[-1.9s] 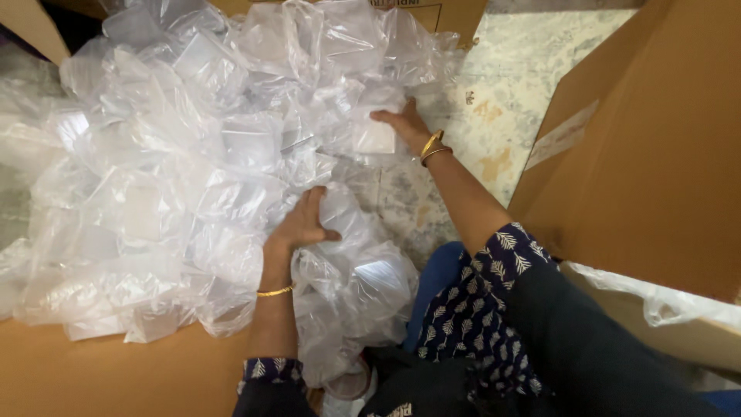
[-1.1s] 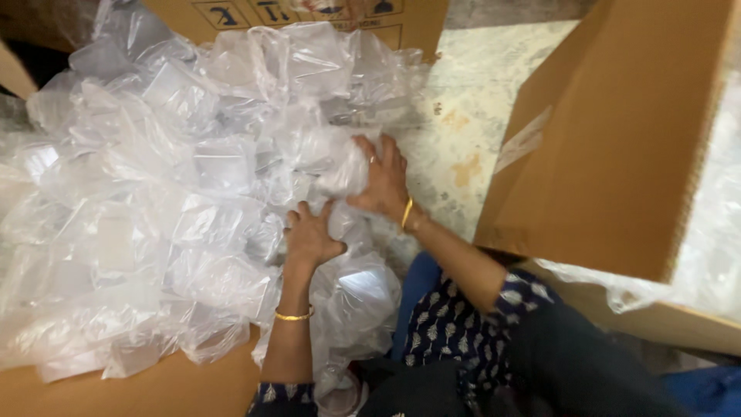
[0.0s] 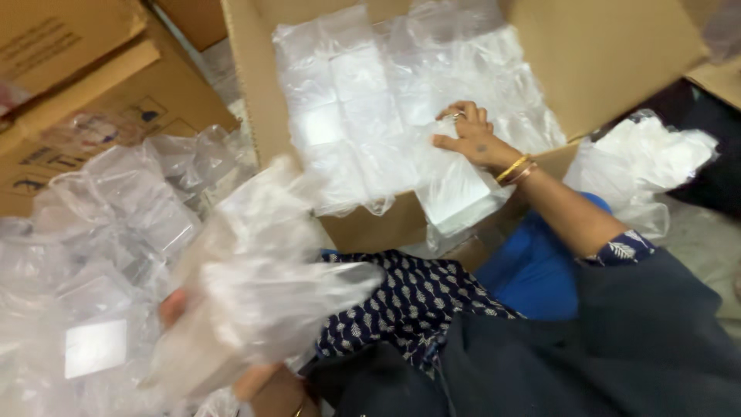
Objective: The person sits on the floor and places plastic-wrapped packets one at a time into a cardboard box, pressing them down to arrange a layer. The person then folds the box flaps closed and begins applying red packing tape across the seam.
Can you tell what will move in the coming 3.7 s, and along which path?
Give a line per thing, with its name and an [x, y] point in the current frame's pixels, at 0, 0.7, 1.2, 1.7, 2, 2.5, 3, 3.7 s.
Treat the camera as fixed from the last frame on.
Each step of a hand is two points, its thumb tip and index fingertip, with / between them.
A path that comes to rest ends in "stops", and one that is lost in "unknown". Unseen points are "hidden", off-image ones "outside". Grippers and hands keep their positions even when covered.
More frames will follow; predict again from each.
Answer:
plastic-wrapped clear packet: [454, 191] [455, 209] [457, 228] [407, 22] [390, 40] [388, 24] [376, 21] [383, 33]
plastic-wrapped clear packet: [249, 295] [426, 55] [416, 42] hidden hidden hidden hidden hidden
left hand: [247, 320]/[197, 286] [436, 96]/[409, 42] [421, 76]/[417, 16] [417, 127]/[416, 93] [411, 126]/[408, 99] [437, 149]/[435, 110] [441, 148]/[439, 108] [440, 152]/[436, 115]
right hand: [439, 145]/[448, 124] [435, 267]/[412, 252] [459, 262]/[442, 216] [409, 46]/outside [387, 44]/[391, 6] [387, 2]/outside outside [360, 85]/[372, 40]

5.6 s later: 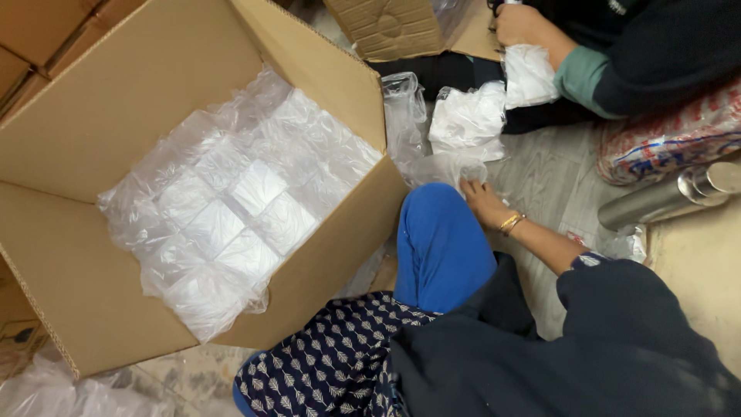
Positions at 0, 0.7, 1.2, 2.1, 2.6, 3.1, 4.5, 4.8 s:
plastic-wrapped clear packet: [454, 174] [492, 174] [480, 188] [234, 111] stops
plastic-wrapped clear packet: hidden hidden outside [233, 300] [228, 312] [240, 257] [325, 180] [329, 179]
right hand: [468, 216]/[461, 203] [496, 210]/[504, 169] [511, 191]/[492, 134] [301, 223]/[264, 166] [355, 189]/[307, 163] [345, 201]/[302, 165] [348, 198]/[317, 154] [336, 168]/[339, 141]

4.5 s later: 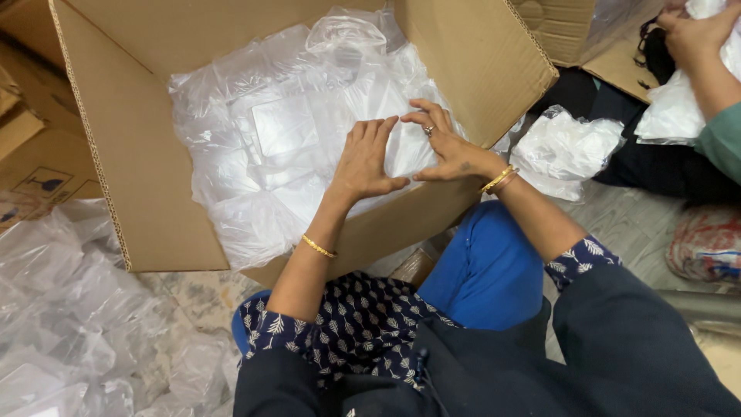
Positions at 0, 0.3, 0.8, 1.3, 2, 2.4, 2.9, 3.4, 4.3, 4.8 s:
plastic-wrapped clear packet: [346, 44] [346, 44] [346, 44] [346, 44] [346, 44] [284, 17] [312, 13] [327, 57] hidden hidden
plastic-wrapped clear packet: [399, 151] [401, 151] [404, 145] [399, 157] [371, 177] hidden hidden hidden hidden hidden
left hand: [404, 181]/[393, 116] [404, 184]/[390, 115] [418, 181]/[398, 111] [421, 183]/[394, 123] [307, 164]/[288, 91] [309, 65]/[232, 4] [334, 54]/outside [367, 76]/[344, 35] [417, 201]/[409, 146] [464, 214]/[455, 170]
right hand: [417, 179]/[407, 121] [417, 143]/[429, 116] [427, 134]/[429, 112] [402, 145]/[402, 116] [361, 128]/[354, 94] [340, 45]/[343, 11] [341, 100]/[333, 62] [405, 233]/[387, 185] [448, 153]/[448, 119] [562, 203]/[586, 171]

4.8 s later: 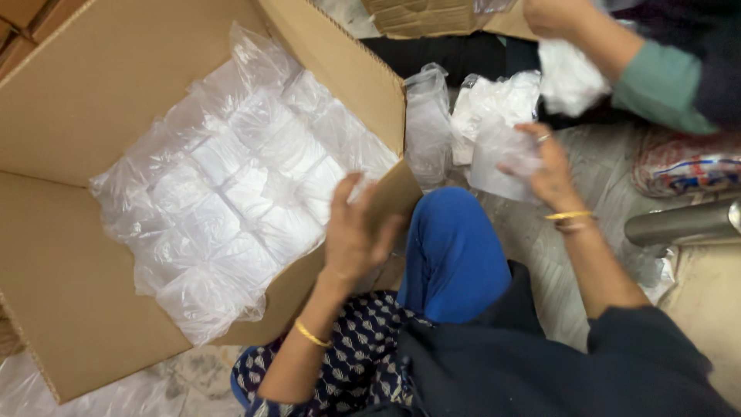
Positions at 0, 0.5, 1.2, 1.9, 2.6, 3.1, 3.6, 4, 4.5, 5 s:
plastic-wrapped clear packet: [506, 160] [340, 122] [360, 151] [368, 151] [368, 151] [368, 151] [368, 151] [368, 151] [368, 151] hidden
plastic-wrapped clear packet: hidden hidden hidden [512, 187] [325, 104] [315, 100] hidden hidden hidden hidden
plastic-wrapped clear packet: [427, 122] [427, 122] [427, 122] [427, 122] [424, 104] [435, 103] [316, 84] [300, 79] [274, 63] [248, 73]
plastic-wrapped clear packet: hidden hidden hidden hidden hidden hidden [421, 130] [422, 155] [511, 60] [230, 16]
left hand: [397, 217]/[371, 180] [379, 153]/[334, 107] [403, 195]/[370, 134] [410, 196]/[390, 163] [359, 122]/[316, 69] [370, 134]/[337, 94] [349, 144]/[313, 89] [334, 100]/[299, 54] [320, 88]/[289, 44] [311, 71]/[291, 44]
right hand: [501, 168]/[516, 128] [466, 149]/[471, 118] [422, 211]/[409, 187] [498, 199]/[536, 173] [403, 151]/[414, 105] [442, 147]/[460, 111] [429, 142]/[438, 107] [408, 184]/[411, 139] [509, 102]/[569, 65] [239, 23]/outside

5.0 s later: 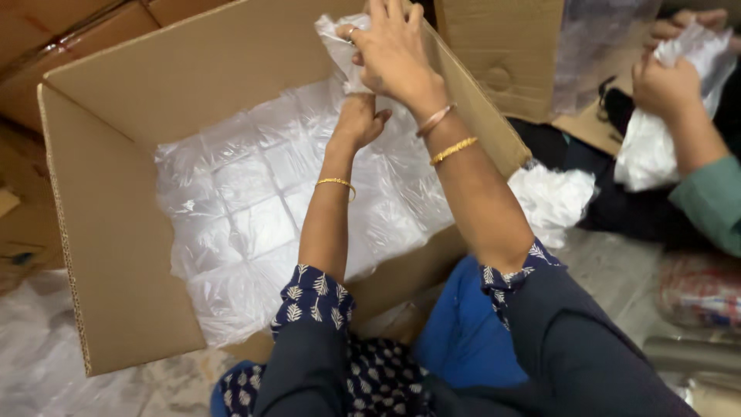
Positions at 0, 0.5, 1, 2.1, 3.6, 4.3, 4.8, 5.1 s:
large cardboard box: [289, 197] [289, 197] [289, 197] [289, 197] [289, 197] [310, 196] [307, 194] [281, 166]
plastic-wrapped clear packet: [346, 100] [324, 101] [318, 104] hidden hidden hidden hidden hidden
plastic-wrapped clear packet: [357, 49] [357, 78] [360, 72] [354, 83] [353, 95] hidden hidden hidden
left hand: [394, 113]/[381, 85] [330, 108]/[319, 82] [327, 106]/[319, 85] unknown
right hand: [357, 55]/[338, 25] [344, 72]/[337, 60] [344, 45]/[341, 35] [336, 86]/[354, 55] [369, 208]/[353, 172] [326, 194]/[333, 146] [411, 254]/[387, 219] [406, 204]/[356, 176]

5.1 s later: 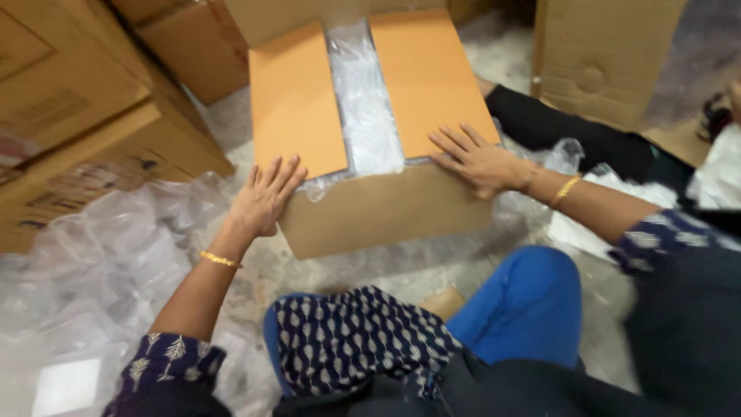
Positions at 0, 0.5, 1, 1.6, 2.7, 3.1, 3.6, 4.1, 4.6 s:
large cardboard box: [370, 127] [371, 111] [373, 136] [375, 154] [381, 155] [390, 159] [392, 168] [409, 186] [410, 183]
left hand: [277, 210]/[300, 167] [286, 207]/[282, 166] [260, 199]/[284, 201] [366, 183]/[333, 161] [355, 56]/[338, 56] [340, 73]/[330, 75] [341, 79]/[322, 82] [357, 91]/[341, 92] [358, 101]/[341, 86]
right hand: [474, 189]/[433, 152] [489, 165]/[477, 131] [522, 106]/[505, 117] [415, 138]/[421, 132] [349, 140]/[359, 91] [358, 159]/[370, 119] [345, 77]/[359, 70] [365, 85]/[381, 84] [356, 86]/[366, 88]

